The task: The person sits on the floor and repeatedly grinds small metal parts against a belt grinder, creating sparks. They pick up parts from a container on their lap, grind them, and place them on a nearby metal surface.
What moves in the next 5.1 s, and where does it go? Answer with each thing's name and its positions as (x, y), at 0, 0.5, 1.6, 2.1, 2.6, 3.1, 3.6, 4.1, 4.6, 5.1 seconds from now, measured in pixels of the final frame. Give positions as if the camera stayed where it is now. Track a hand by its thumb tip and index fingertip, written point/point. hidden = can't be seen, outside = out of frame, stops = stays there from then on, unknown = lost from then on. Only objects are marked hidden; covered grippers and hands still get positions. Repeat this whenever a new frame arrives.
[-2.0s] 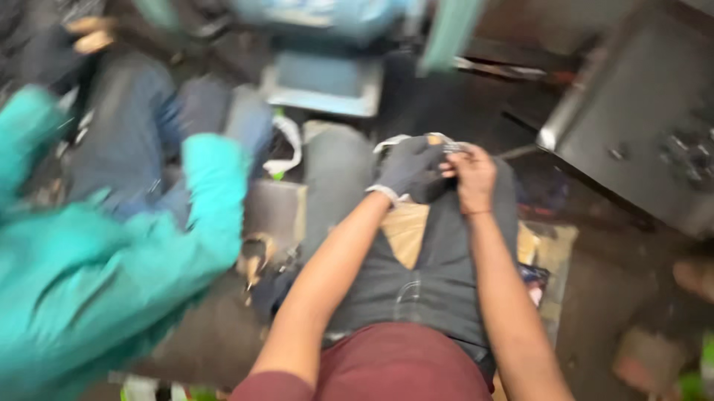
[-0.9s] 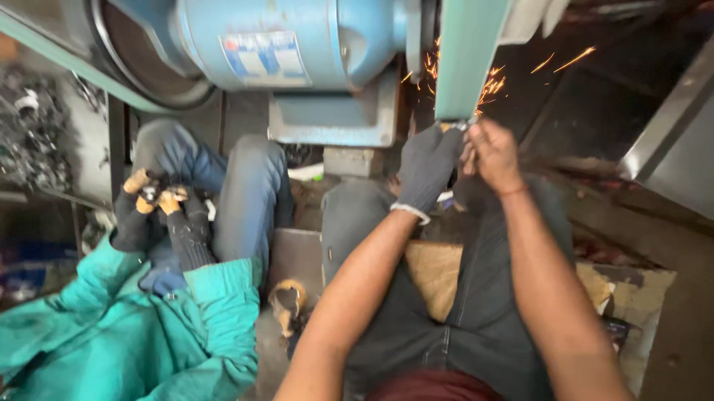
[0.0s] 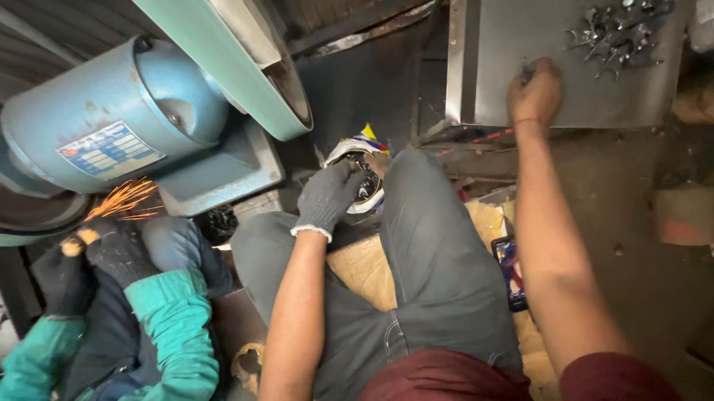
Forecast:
small forked metal part: (527, 74) (352, 190) (308, 138) (319, 132) hidden hidden hidden hidden hidden hidden
small forked metal part: hidden hidden hidden hidden hidden hidden hidden (527, 81) (504, 59) (374, 181)
handful of metal parts: hidden hidden hidden hidden (617, 29) (519, 89) (497, 104) stops
left hand: (359, 174)/(351, 167) (341, 188)/(345, 184) (313, 145)/(320, 152) (318, 144)/(319, 152) (344, 171)/(337, 168) (355, 189)/(346, 183) (372, 205)/(368, 195) (370, 210)/(364, 204) (376, 194)/(374, 184) (362, 196)/(353, 170)
right hand: (518, 67)/(532, 64) (345, 195)/(337, 183) (328, 134)/(326, 143) (330, 130)/(327, 134) (544, 15)/(566, 9) (503, 101)/(513, 69) (518, 248)/(536, 197) (513, 82)/(526, 63) (491, 55)/(501, 40) (379, 184)/(376, 166)

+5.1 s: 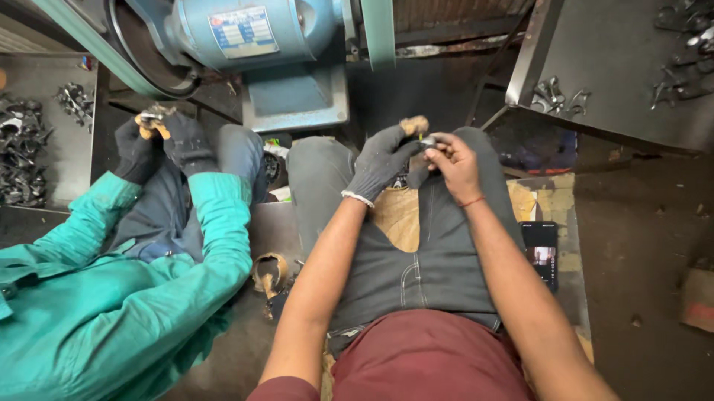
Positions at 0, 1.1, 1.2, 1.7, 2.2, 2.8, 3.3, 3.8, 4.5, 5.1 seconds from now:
small forked metal part: (430, 141) (390, 102) (390, 113) (391, 109) (413, 116) (413, 131) (424, 129) (426, 124) (394, 101) (394, 103)
left hand: (419, 143)/(417, 122) (388, 106)/(388, 116) (387, 106)/(386, 116) (387, 106)/(395, 115) (405, 116)/(409, 120) (407, 133)/(414, 120) (415, 132)/(414, 132) (419, 132)/(416, 133) (392, 104)/(391, 116) (391, 101)/(398, 116)
right hand: (431, 151)/(433, 134) (403, 116)/(398, 129) (399, 116)/(394, 129) (401, 115)/(399, 127) (420, 124)/(422, 123) (416, 139)/(424, 133) (424, 138)/(432, 137) (434, 131)/(432, 140) (410, 106)/(406, 123) (409, 106)/(406, 122)

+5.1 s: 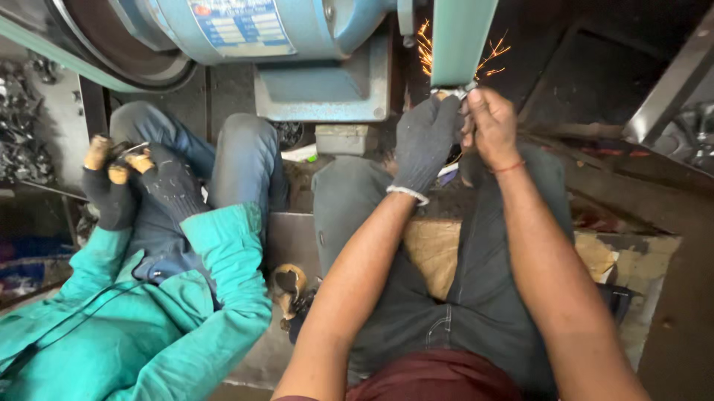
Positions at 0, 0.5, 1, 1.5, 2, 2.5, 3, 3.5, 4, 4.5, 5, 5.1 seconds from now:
small forked metal part: (455, 91) (500, 124) (503, 151) (505, 158) (508, 158) hidden hidden hidden hidden hidden hidden hidden
small forked metal part: hidden hidden hidden hidden hidden outside (593, 135) (488, 156) (483, 154) (458, 119) (449, 88) (451, 89)
left hand: (452, 99)/(458, 115) (481, 140)/(483, 134) (487, 165)/(485, 156) (484, 166)/(491, 143) (489, 170)/(487, 156) (473, 181)/(466, 168) (491, 174)/(488, 136) (485, 171)/(481, 149) (472, 166)/(476, 156) (456, 133)/(451, 143) (451, 95)/(455, 110) (452, 93)/(458, 109)
right hand: (475, 93)/(466, 111) (506, 136)/(503, 134) (503, 164)/(510, 164) (497, 171)/(508, 168) (502, 169)/(508, 167) (683, 107)/outside (602, 70)/(626, 60) (483, 161)/(493, 137) (487, 159)/(493, 145) (475, 129)/(466, 131) (467, 91)/(459, 102) (468, 91)/(460, 102)

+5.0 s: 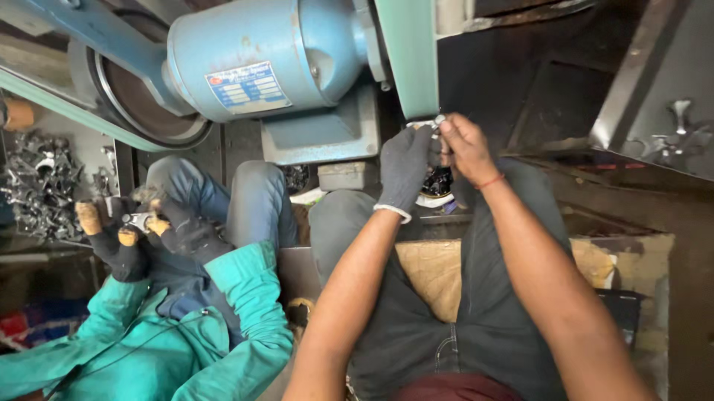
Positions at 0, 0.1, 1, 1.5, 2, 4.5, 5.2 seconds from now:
small forked metal part: hidden hidden (677, 105) (501, 148) (465, 172) hidden hidden
small forked metal part: hidden hidden hidden hidden hidden (699, 105) (464, 176)
left hand: (427, 128)/(435, 141) (429, 127)/(437, 140) (437, 169)/(430, 169) (475, 183)/(473, 170) (456, 187)/(452, 169) (459, 203)/(457, 193) (452, 186)/(446, 161)
right hand: (445, 124)/(441, 134) (446, 124)/(442, 134) (641, 105)/(673, 90) (516, 152)/(528, 136) (469, 172)/(465, 163) (702, 92)/outside (467, 182)/(470, 162)

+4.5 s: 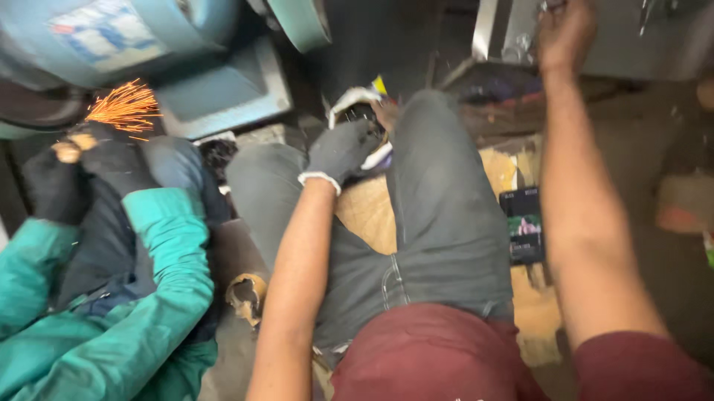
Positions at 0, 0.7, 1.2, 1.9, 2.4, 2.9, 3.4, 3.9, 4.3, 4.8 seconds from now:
small forked metal part: (553, 9) (376, 109) (374, 109) (327, 61) (340, 59) hidden hidden hidden hidden hidden
small forked metal part: hidden hidden hidden hidden hidden (521, 46) (427, 62) (367, 108) (366, 109) (351, 90)
left hand: (379, 139)/(376, 131) (365, 117)/(355, 95) (363, 116)/(364, 113) (324, 70)/(325, 81) (334, 70)/(333, 77) (365, 105)/(358, 105) (379, 116)/(377, 104) (357, 115)/(349, 93) (359, 115)/(358, 92) (343, 100)/(342, 105)
right hand: outside (381, 116)/(380, 96) (381, 117)/(380, 104) (338, 60)/(338, 76) (350, 58)/(345, 64) (510, 41)/(537, 33) (428, 62)/(441, 45) (372, 115)/(372, 99) (374, 118)/(376, 101) (368, 102)/(362, 103)

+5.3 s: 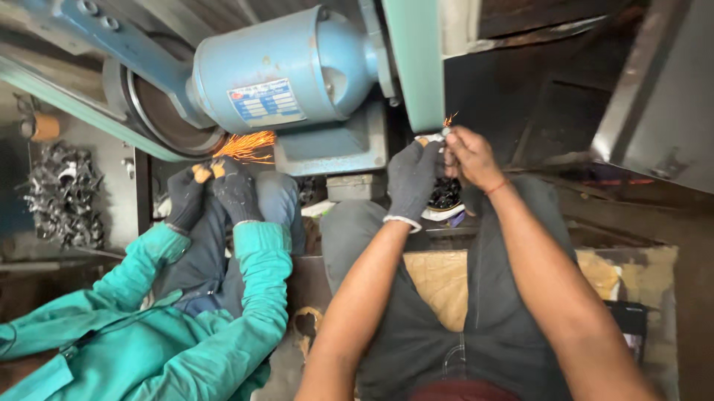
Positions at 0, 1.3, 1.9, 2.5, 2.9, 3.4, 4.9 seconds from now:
small forked metal part: (669, 166) (582, 139) (475, 204) (472, 202) (436, 156) (437, 135) hidden
left hand: (435, 143)/(435, 147) (481, 188)/(477, 177) (460, 197)/(464, 188) (461, 197)/(463, 191) (435, 156)/(431, 168) (437, 143)/(444, 156) (469, 200)/(460, 185)
right hand: (450, 136)/(443, 144) (558, 151)/(591, 129) (469, 206)/(476, 189) (473, 204)/(476, 191) (447, 154)/(443, 164) (449, 139)/(444, 143) (555, 154)/(582, 130)

